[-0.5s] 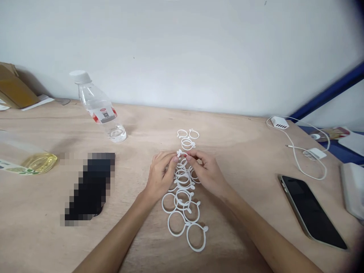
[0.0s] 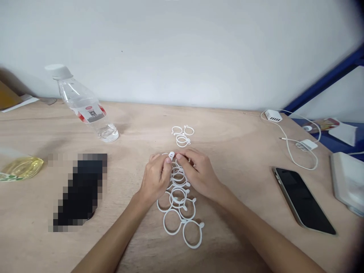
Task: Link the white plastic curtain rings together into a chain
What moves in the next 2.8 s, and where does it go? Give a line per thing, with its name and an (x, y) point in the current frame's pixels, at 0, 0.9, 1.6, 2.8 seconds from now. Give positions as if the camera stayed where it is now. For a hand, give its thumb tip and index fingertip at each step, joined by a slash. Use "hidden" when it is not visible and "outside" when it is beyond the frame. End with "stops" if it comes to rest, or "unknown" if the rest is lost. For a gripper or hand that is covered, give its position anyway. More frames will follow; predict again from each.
white plastic curtain ring: (168, 159) (167, 160) (177, 163) (179, 162)
pair of white plastic curtain rings: (183, 141) (181, 141) (187, 139) (205, 142)
left hand: (168, 157)/(172, 168) (172, 161)/(174, 173) (181, 168)/(184, 164) (178, 162)/(181, 161)
right hand: (177, 155)/(170, 157) (185, 144)/(182, 148) (191, 139)/(192, 136) (209, 137)/(209, 140)

